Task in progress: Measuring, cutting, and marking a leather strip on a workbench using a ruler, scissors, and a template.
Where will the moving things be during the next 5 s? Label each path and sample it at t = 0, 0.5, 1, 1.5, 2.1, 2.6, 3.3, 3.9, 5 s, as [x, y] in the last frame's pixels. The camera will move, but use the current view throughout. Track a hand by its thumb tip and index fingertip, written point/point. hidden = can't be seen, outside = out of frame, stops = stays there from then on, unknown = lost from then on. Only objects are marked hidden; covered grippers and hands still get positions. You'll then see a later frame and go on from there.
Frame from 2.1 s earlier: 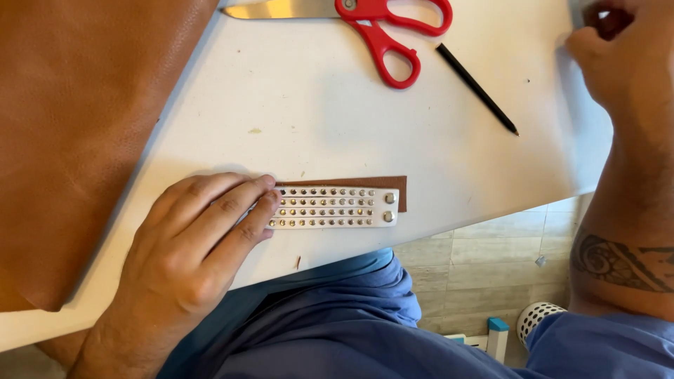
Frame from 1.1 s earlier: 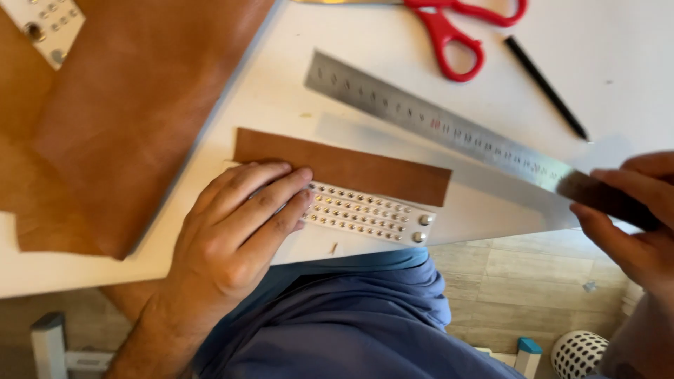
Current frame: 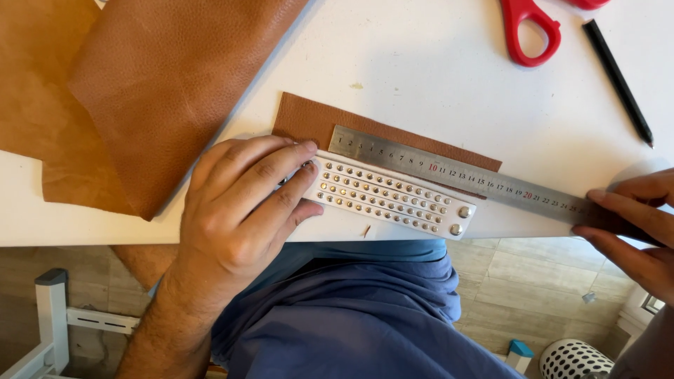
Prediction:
left hand: [331, 195]/[311, 172] [342, 190]/[321, 171] [352, 196]/[334, 167] [353, 194]/[332, 167] [352, 195]/[333, 165] [353, 195]/[335, 165] [351, 195]/[338, 167] [350, 195]/[339, 163] [365, 210]/[343, 156]
right hand: [584, 234]/[599, 185] [584, 239]/[596, 188] [572, 226]/[598, 192] [576, 228]/[598, 191] [573, 225]/[597, 190] stops

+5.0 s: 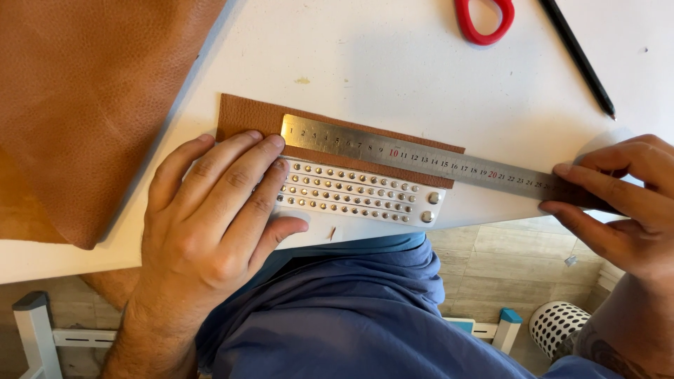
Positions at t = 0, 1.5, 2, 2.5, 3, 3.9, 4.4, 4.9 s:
brown leather strip: [339, 124] [339, 124] [319, 181] [302, 171] [310, 148] [316, 132] stops
white studded strap template: [322, 188] hidden outside stops
steel ruler: [455, 166] [560, 101] [549, 80] [576, 85] [532, 143] [459, 209] [540, 128] [493, 176]
right hand: [540, 203]/[562, 166] [618, 205]/[653, 182] [611, 199]/[648, 169] [618, 214]/[656, 190] [593, 229]/[631, 210] [533, 252]/[554, 230] [590, 226]/[623, 207] [561, 241]/[585, 219]

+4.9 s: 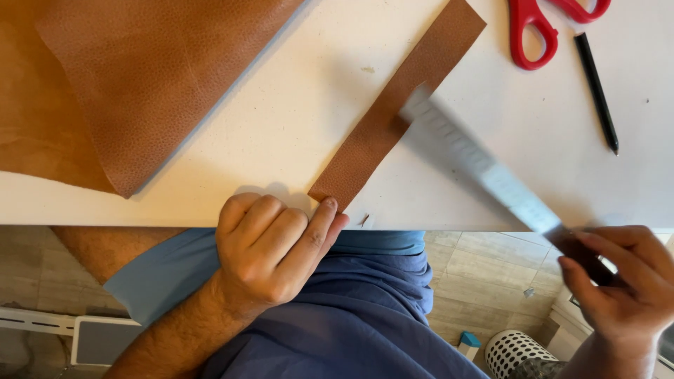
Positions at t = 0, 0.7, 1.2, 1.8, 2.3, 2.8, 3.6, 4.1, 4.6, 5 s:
brown leather strip: [394, 108] [392, 111] [423, 147] [427, 144] [434, 146] [439, 142] [453, 123] [371, 161] [212, 252] [65, 232]
steel ruler: [505, 187] [507, 174] [517, 170] [513, 167] [536, 153] outside [671, 66] [664, 7] outside hidden
red-handled scissors: [529, 13] [529, 13] [529, 13] [529, 13] [529, 13] [529, 13] [529, 13] [529, 13] outside [581, 114]
left hand: [346, 213]/[332, 206] [347, 209]/[315, 181] [350, 223]/[352, 227] [345, 218]/[352, 225] [328, 214]/[347, 201] [388, 189]/[370, 170] [389, 177]/[388, 152] [334, 194]/[334, 145] [273, 279]/[190, 221] [241, 272]/[47, 185]
right hand: [562, 252]/[586, 234] [559, 243]/[586, 229] [565, 240]/[593, 230] [565, 239]/[593, 227] [585, 243]/[612, 225] outside [653, 73]/outside [576, 51]/outside [531, 46]/outside [559, 196]/[537, 97]

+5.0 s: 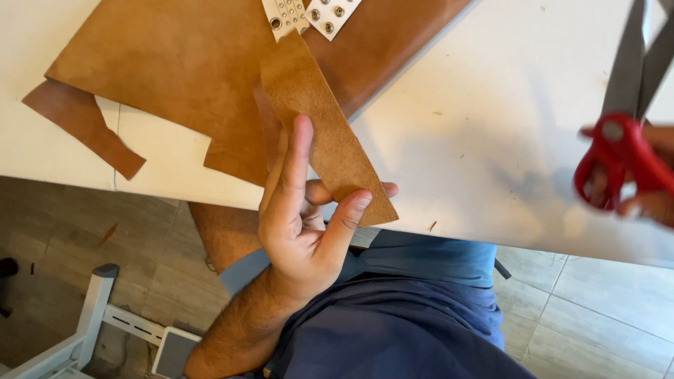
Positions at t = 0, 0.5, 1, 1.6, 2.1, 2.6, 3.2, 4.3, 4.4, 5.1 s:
brown leather strip: [322, 132] [327, 126] [320, 135] [347, 139] [368, 151] [367, 156] [365, 149] [366, 155] [370, 156] [371, 160]
red-handled scissors: [618, 128] [455, 224] [426, 231] [426, 237] [427, 235] [421, 233] [416, 235] [413, 234] [418, 245] [422, 236]
left hand: [366, 192]/[303, 126] [376, 195]/[290, 123] [379, 210]/[277, 137] [397, 227]/[314, 147] [398, 211]/[350, 134] [395, 199]/[343, 142] [395, 200]/[343, 143] [392, 204]/[348, 144] [367, 185]/[353, 145] [395, 197]/[351, 150]
right hand: [624, 211]/[592, 129] [487, 315]/[433, 221] [427, 290]/[407, 244] [415, 281]/[422, 267] [410, 276]/[422, 264] [407, 276]/[415, 263] [399, 267]/[413, 252] [395, 262]/[417, 257] [396, 262]/[401, 245] [410, 264]/[425, 262]

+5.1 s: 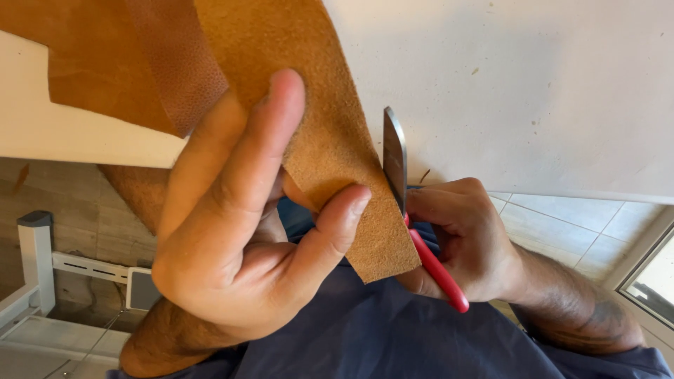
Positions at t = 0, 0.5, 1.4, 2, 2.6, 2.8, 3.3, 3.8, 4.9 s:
brown leather strip: [321, 116] [328, 102] [303, 102] [308, 96] [309, 103] [311, 103] [306, 103] [329, 105] [463, 79]
red-handled scissors: [409, 221] [408, 221] [394, 228] [396, 227] [396, 231] [394, 229] [396, 227] [446, 200] hidden
left hand: [369, 172]/[281, 88] [368, 181]/[302, 116] [346, 161]/[260, 97] [357, 171]/[282, 120] [361, 177]/[280, 121] [359, 176]/[283, 123] [362, 182]/[280, 134] [384, 193]/[320, 144] unknown
right hand: [388, 254]/[408, 242] [383, 252]/[410, 239] [370, 265]/[391, 242] [374, 249]/[406, 241] [379, 248]/[400, 243] [375, 254]/[394, 238] [378, 247]/[409, 244] [397, 245]/[406, 236] outside

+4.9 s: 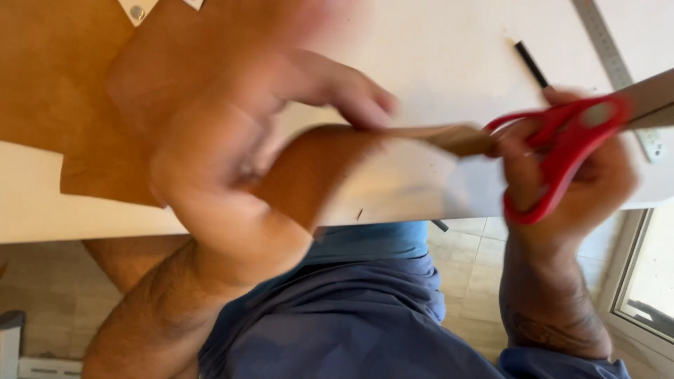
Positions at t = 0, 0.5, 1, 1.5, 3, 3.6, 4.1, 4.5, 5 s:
brown leather strip: [363, 145] [371, 143] [366, 140] [366, 140] [364, 132] [361, 133] [365, 133] stops
steel ruler: [609, 55] [609, 55] hidden hidden outside outside outside outside outside
red-handled scissors: [595, 116] [596, 68] [555, 14] outside stops
left hand: [375, 139]/[294, 40] [327, 186]/[346, 184] [301, 189]/[299, 181] [288, 206]/[266, 185] [403, 239]/[407, 140] [389, 230]/[406, 148] [405, 242]/[405, 154] [396, 234]/[368, 159] [401, 236]/[372, 162]
right hand: [505, 138]/[528, 122] [564, 114]/[613, 48] unknown

